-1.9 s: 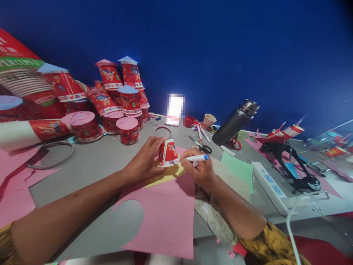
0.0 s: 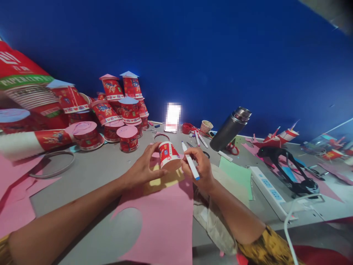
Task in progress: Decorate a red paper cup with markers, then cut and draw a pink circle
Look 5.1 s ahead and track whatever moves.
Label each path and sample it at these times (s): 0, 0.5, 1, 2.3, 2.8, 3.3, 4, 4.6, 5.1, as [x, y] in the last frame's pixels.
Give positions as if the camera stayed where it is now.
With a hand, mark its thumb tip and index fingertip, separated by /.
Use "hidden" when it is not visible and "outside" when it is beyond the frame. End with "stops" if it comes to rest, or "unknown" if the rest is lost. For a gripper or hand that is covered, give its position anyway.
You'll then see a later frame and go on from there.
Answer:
left hand: [167, 170]/[165, 144] [160, 169]/[165, 144] [159, 169]/[165, 145] [160, 170]/[166, 146] stops
right hand: [183, 162]/[182, 156] [180, 165]/[177, 166] [178, 165]/[177, 167] [177, 166]/[176, 168] [176, 167]/[176, 170] [176, 169]/[176, 171] [178, 165]/[178, 168] stops

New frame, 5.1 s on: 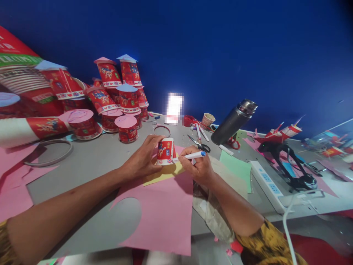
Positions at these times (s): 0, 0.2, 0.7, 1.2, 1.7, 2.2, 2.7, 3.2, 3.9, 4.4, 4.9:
white marker with blue end: [192, 155] [193, 155] [190, 156] [192, 156] [190, 157] [191, 157] [191, 158] [194, 156] [190, 161] [185, 164] [183, 165]
right hand: [179, 157]/[179, 160] [179, 156]/[179, 160] [178, 156]/[178, 160] [178, 156]/[177, 160] [176, 157]/[177, 161] [177, 158]/[177, 161] [177, 159]/[176, 161] [180, 155]/[179, 159] [176, 161]/[175, 162] [172, 166]/[170, 166] [171, 166]/[169, 166]

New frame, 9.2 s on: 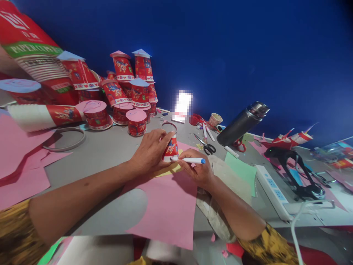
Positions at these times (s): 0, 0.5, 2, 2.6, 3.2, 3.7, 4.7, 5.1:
red paper cup: [171, 147] [171, 147] [171, 148] [170, 148] [171, 148] [170, 147] [170, 139] [169, 138]
white marker with blue end: [191, 160] [192, 160] [194, 158] [195, 159] [192, 159] [186, 159] [190, 144] [187, 148]
left hand: [174, 159]/[174, 134] [175, 159]/[175, 135] [174, 159]/[174, 134] [175, 159]/[174, 134] [176, 159]/[174, 134] [170, 157]/[173, 132] [166, 150]/[167, 127] [165, 147]/[163, 125]
right hand: [179, 161]/[176, 160] [179, 160]/[178, 160] [182, 157]/[181, 158] [181, 158]/[180, 159] [180, 159]/[178, 160] [179, 158]/[177, 154] [192, 149]/[186, 138] [188, 150]/[183, 143]

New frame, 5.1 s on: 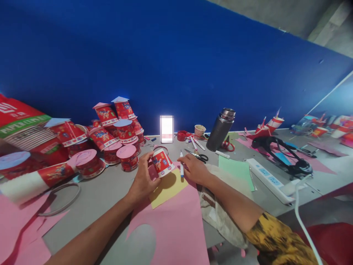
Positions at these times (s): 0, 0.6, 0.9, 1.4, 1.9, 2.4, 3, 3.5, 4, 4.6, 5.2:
red paper cup: [162, 163] [167, 170] [167, 169] [161, 166] [164, 166] [162, 167] [167, 169] [167, 169] [167, 170] [167, 170] [164, 164]
white marker with blue end: [181, 166] [190, 160] [191, 156] [184, 162] stops
white marker with red tip: [198, 144] [198, 144] [198, 144] [198, 144] [197, 140] [186, 156] [190, 171] [191, 171] [190, 167] [191, 164] [197, 159]
left hand: [161, 173]/[154, 153] [161, 178]/[163, 157] [161, 178]/[162, 157] [160, 174]/[155, 155] [160, 174]/[156, 156] [169, 176]/[159, 157] [164, 179]/[164, 158] [163, 179]/[164, 158] [165, 178]/[167, 158] [169, 179]/[166, 159] [164, 177]/[158, 157]
right hand: [184, 167]/[177, 162] [182, 162]/[181, 161] [184, 159]/[181, 157] [191, 167]/[182, 162] [194, 145]/[196, 140] [188, 168]/[178, 152] [181, 172]/[177, 172] [182, 171]/[179, 173] [182, 168]/[178, 167] [184, 165]/[180, 165] [189, 158]/[187, 160]

